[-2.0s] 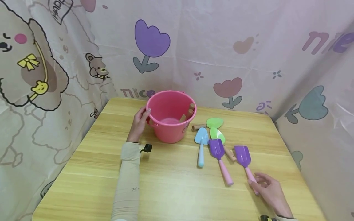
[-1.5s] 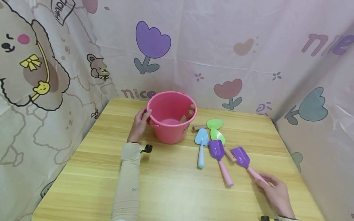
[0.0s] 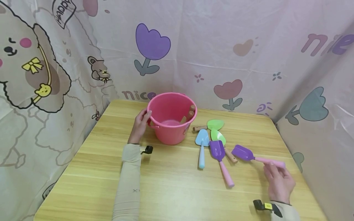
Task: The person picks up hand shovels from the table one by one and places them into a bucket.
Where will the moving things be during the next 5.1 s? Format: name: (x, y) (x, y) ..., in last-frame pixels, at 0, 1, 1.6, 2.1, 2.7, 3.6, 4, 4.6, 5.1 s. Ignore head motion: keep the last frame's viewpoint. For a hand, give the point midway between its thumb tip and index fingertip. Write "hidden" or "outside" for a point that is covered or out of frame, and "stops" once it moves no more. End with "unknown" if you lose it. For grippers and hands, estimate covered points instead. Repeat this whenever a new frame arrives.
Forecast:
purple shovel with pink handle: (256, 158) (258, 155) (257, 150) (253, 143) (247, 135) (225, 117) (208, 111) (195, 113) (188, 117)
right hand: (269, 163) (273, 160) (273, 153) (269, 146) (264, 138) (241, 117) (223, 109) (207, 108) (196, 111)

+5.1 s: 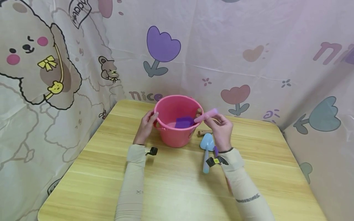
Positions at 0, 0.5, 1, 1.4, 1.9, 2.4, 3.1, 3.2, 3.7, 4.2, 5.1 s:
right hand: (204, 114) (195, 117) (192, 119) (191, 120) (192, 118) (199, 118) (245, 133) (246, 137) (248, 151) (241, 155) (236, 161)

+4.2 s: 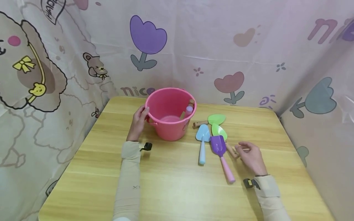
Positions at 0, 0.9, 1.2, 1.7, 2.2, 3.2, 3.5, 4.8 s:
green trowel with wooden handle: (224, 141) (224, 141) (227, 142) (229, 139) (230, 136) (231, 133) (232, 133) (238, 127)
right hand: (236, 146) (231, 152) (231, 152) (235, 145) (238, 139) (238, 137) (238, 136) (245, 129)

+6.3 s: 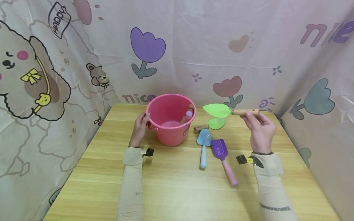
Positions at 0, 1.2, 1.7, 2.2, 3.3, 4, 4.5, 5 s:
green trowel with wooden handle: (231, 112) (199, 106) (189, 110) (184, 115) (184, 118) (185, 118) stops
right hand: (246, 111) (211, 103) (198, 105) (190, 108) (182, 116) (183, 116) (184, 115) (206, 113)

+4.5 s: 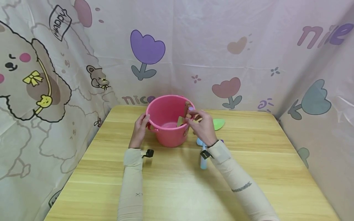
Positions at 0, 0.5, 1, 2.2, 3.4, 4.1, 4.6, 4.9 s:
purple shovel with pink handle: (223, 161) (223, 161) (223, 161) (223, 161) (226, 159) (231, 149) (230, 143) (229, 141)
right hand: (184, 116) (205, 114) (219, 129) (229, 164) (232, 168) (241, 153) (240, 144) (240, 140)

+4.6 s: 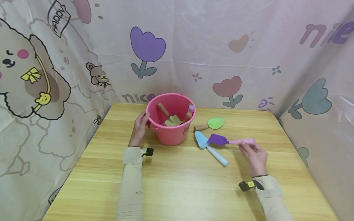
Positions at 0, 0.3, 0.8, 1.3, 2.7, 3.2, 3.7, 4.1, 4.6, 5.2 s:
purple shovel with pink handle: (230, 142) (230, 140) (232, 137) (233, 134) (227, 115) (214, 106) (198, 107) (189, 112) (184, 117) (185, 119)
right hand: (241, 143) (240, 139) (244, 135) (246, 130) (244, 109) (230, 98) (210, 99) (196, 103) (186, 109) (181, 116)

